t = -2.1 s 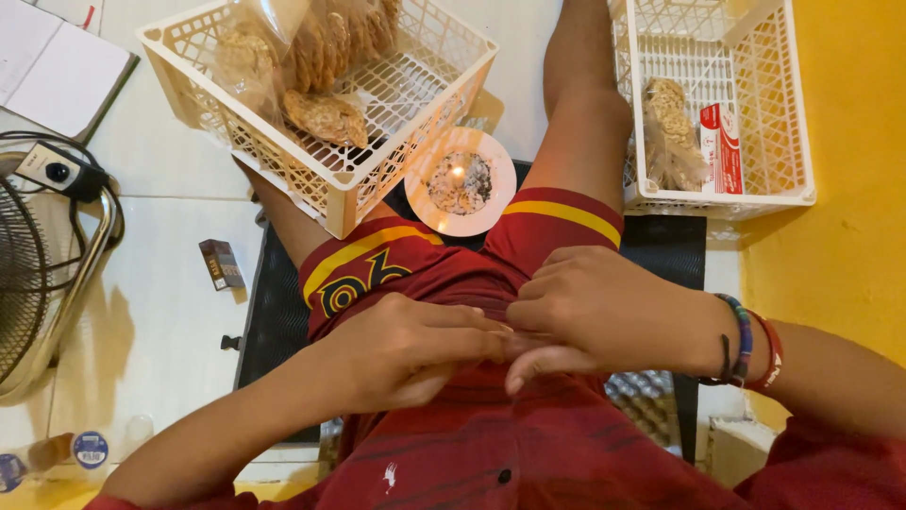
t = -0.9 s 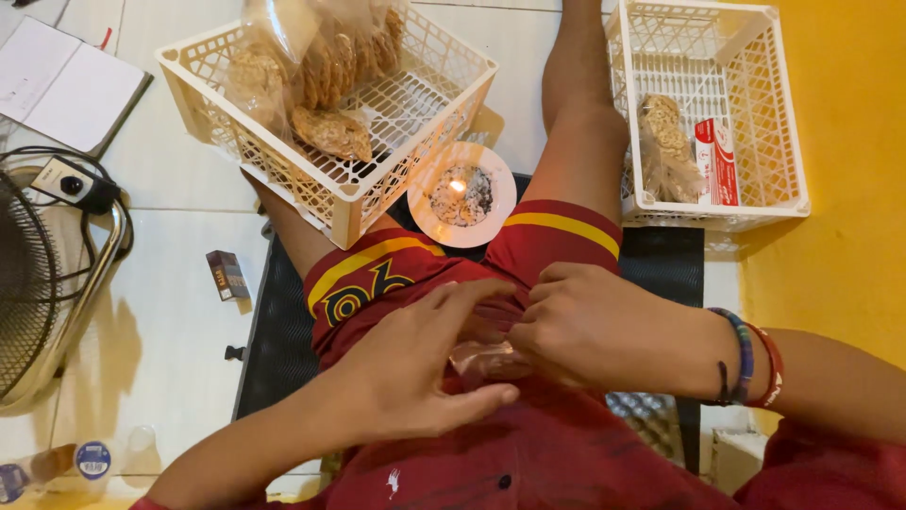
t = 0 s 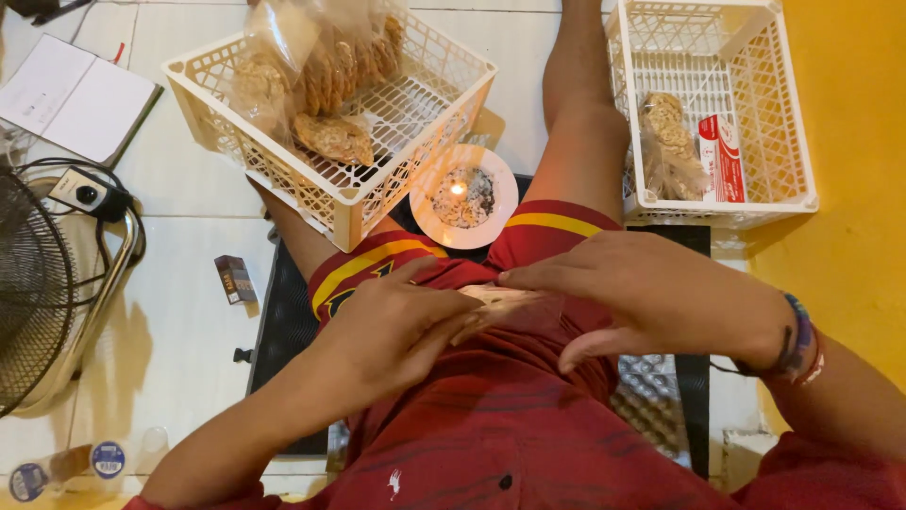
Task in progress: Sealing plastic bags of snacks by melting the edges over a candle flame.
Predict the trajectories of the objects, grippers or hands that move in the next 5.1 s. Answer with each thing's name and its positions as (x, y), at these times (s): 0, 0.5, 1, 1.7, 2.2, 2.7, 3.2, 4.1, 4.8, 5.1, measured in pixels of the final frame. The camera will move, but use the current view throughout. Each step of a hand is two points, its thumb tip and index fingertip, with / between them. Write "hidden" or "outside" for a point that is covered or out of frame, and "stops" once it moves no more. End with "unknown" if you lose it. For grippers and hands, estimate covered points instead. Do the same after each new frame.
small clear plastic bag of snack: (498, 306) (517, 325) (532, 339) (568, 380) (592, 432) (557, 376) (535, 361) (536, 345) (515, 314) (529, 314)
left hand: (466, 320)/(472, 327) (473, 360)/(504, 290) (479, 333)/(518, 313) (479, 375)/(539, 399) (492, 417)/(550, 458) (526, 439)/(535, 419) (479, 451)/(529, 333) (492, 372)/(499, 372) (450, 314)/(494, 332) (457, 319)/(502, 330)
right hand: (555, 367)/(508, 283) (577, 318)/(532, 304) (593, 312)/(549, 320) (674, 375)/(627, 397) (711, 423)/(646, 450) (637, 406)/(600, 399) (622, 370)/(588, 364) (607, 383)/(573, 356) (608, 355)/(562, 320) (615, 303)/(593, 296)

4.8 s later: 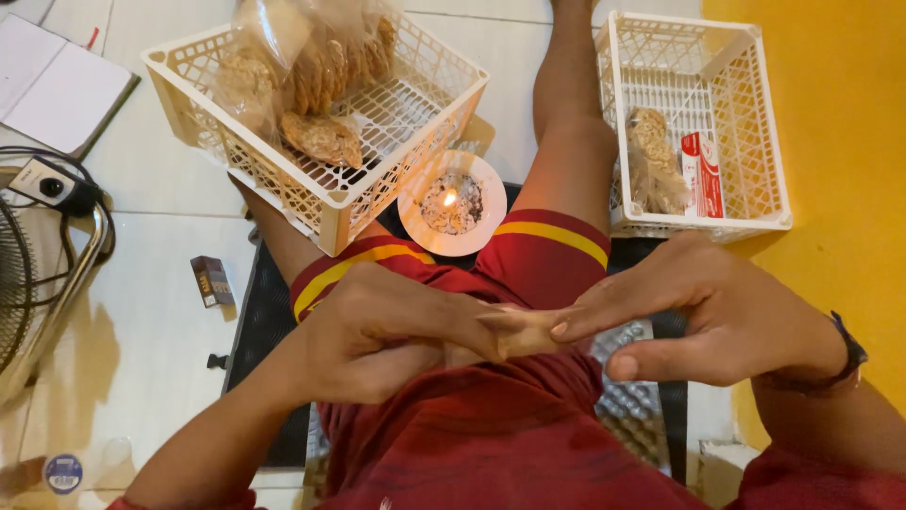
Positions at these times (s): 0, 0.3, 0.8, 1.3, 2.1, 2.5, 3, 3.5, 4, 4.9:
small clear plastic bag of snack: (515, 334) (531, 335) (513, 312) (504, 331) (521, 367) (515, 357) (497, 340) (511, 356) (523, 355) (537, 351)
left hand: (449, 333)/(495, 353) (458, 339)/(504, 351) (475, 331)/(513, 335) (454, 367)/(496, 373) (486, 372)/(517, 360) (468, 388)/(495, 375) (469, 382)/(493, 372) (503, 386)/(492, 355) (471, 370)/(493, 361) (486, 371)/(511, 354)
right hand: (609, 377)/(561, 340) (617, 325)/(594, 317) (545, 323)/(516, 293) (526, 364)/(581, 342) (522, 384)/(572, 372) (535, 448)/(512, 354) (504, 388)/(525, 354) (529, 359)/(545, 356) (565, 349)/(577, 349) (564, 376)/(530, 326)

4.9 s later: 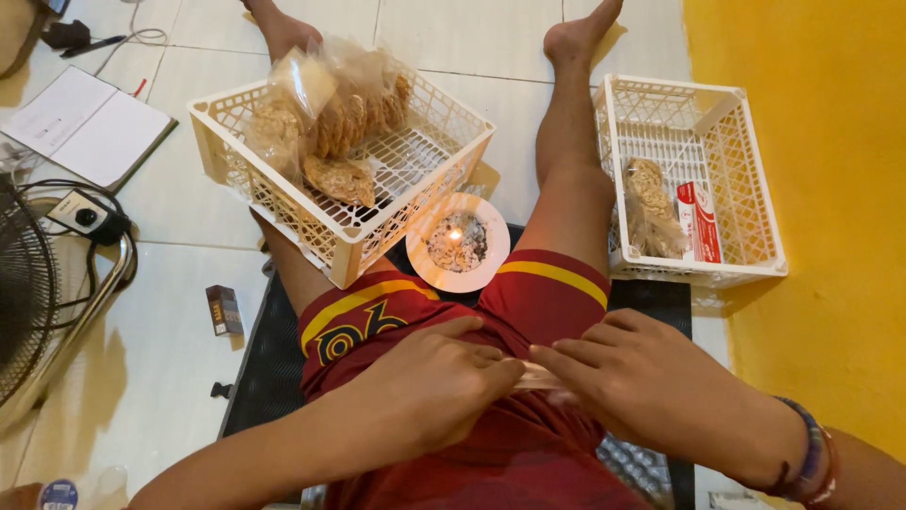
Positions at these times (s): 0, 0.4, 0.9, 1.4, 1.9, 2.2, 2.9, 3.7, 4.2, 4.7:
small clear plastic bag of snack: (535, 378) (516, 369) (516, 402) (500, 383) (505, 403) (510, 411) (504, 399) (481, 356) (497, 392) (501, 383)
left hand: (486, 395)/(510, 380) (475, 393)/(493, 380) (465, 430)/(485, 419) (469, 408)/(496, 391) (463, 433)/(470, 429) (450, 422)/(480, 416) (466, 393)/(497, 404) (433, 379)/(458, 372) (433, 422)/(478, 408) (460, 423)/(501, 363)
right hand: (562, 405)/(529, 354) (549, 386)/(556, 380) (556, 422)/(552, 396) (500, 404)/(502, 377) (548, 428)/(516, 394) (551, 446)/(513, 386) (571, 394)/(536, 393) (491, 386)/(470, 329) (542, 406)/(518, 388) (550, 391)/(519, 379)

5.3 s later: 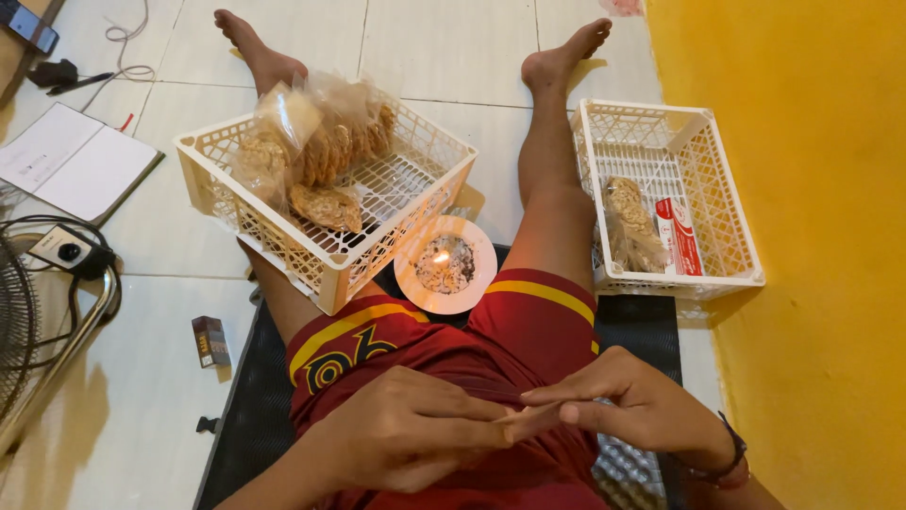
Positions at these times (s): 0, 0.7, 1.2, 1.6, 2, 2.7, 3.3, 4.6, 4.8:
small clear plastic bag of snack: (524, 421) (507, 319) (490, 332) (496, 351) (502, 368) (480, 403) (479, 392) (491, 307) (488, 308)
left hand: (477, 443)/(513, 440) (467, 318)/(465, 319) (475, 320)/(485, 312) (484, 336)/(484, 346) (487, 370)/(473, 369) (444, 406)/(438, 409) (436, 397)/(428, 407) (449, 304)/(456, 301) (460, 317)/(454, 277)
right hand: (557, 418)/(518, 405) (542, 310)/(515, 310) (528, 314)/(498, 312) (524, 332)/(493, 332) (527, 386)/(495, 331) (509, 388)/(515, 378) (528, 377)/(524, 372) (533, 273)/(527, 278) (517, 283)/(511, 287)

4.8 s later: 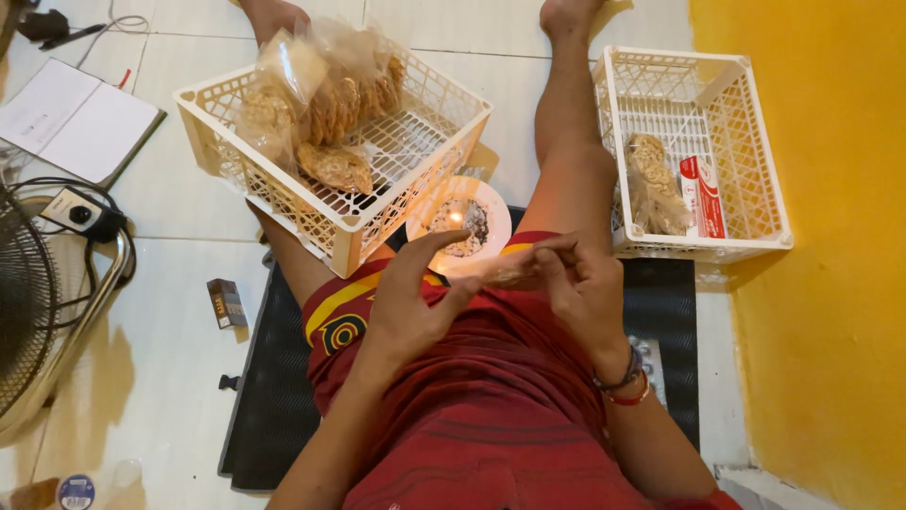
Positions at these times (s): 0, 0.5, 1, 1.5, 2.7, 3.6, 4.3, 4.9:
small clear plastic bag of snack: (507, 271) (502, 303) (514, 362) (527, 404) (489, 382) (508, 393) (507, 396) (532, 382)
left hand: (479, 281)/(471, 239) (500, 299)/(507, 291) (513, 346)/(516, 346) (508, 392)/(473, 410) (488, 393)/(475, 416) (464, 404)/(462, 425) (449, 415)/(452, 430) (528, 427)/(535, 360)
right hand: (538, 246)/(531, 249) (523, 282)/(520, 274) (516, 346)/(559, 349) (540, 412)/(596, 392) (518, 400)/(534, 394) (554, 399)/(544, 381) (564, 407)/(547, 389) (555, 390)/(566, 387)

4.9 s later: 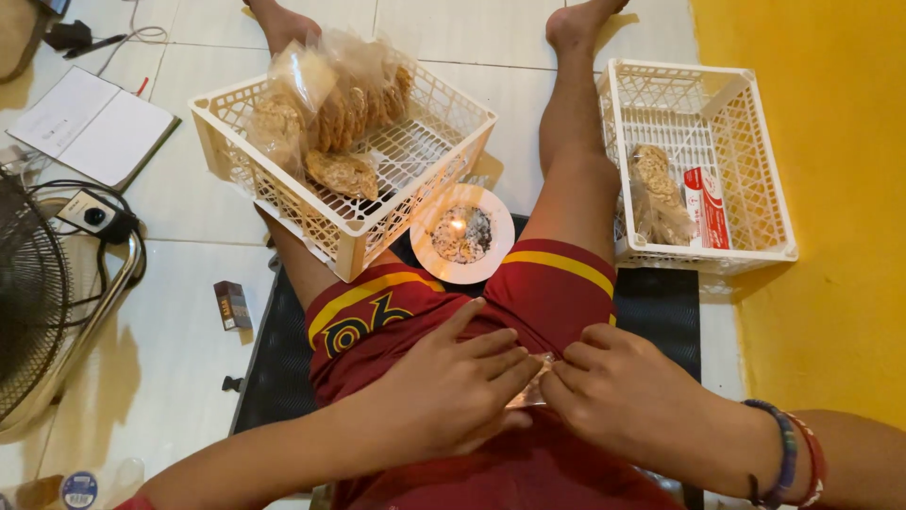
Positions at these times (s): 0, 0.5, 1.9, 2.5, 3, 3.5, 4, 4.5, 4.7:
small clear plastic bag of snack: (529, 384) (531, 377) (508, 395) (496, 297) (469, 262) (468, 264) (484, 255) (481, 255) (474, 258)
left hand: (525, 427)/(533, 362) (473, 401)/(526, 367) (448, 420)/(472, 407) (462, 286)/(472, 287) (444, 245)/(453, 249) (447, 244)/(445, 247) (464, 234)/(462, 238) (458, 234)/(458, 238) (448, 241)/(448, 245)
right hand: (553, 393)/(565, 390) (556, 397)/(544, 360) (561, 407)/(536, 383) (523, 285)/(517, 285) (494, 249)/(495, 244) (489, 236)/(491, 235) (514, 225)/(510, 226) (505, 221)/(505, 221) (494, 223)/(496, 224)

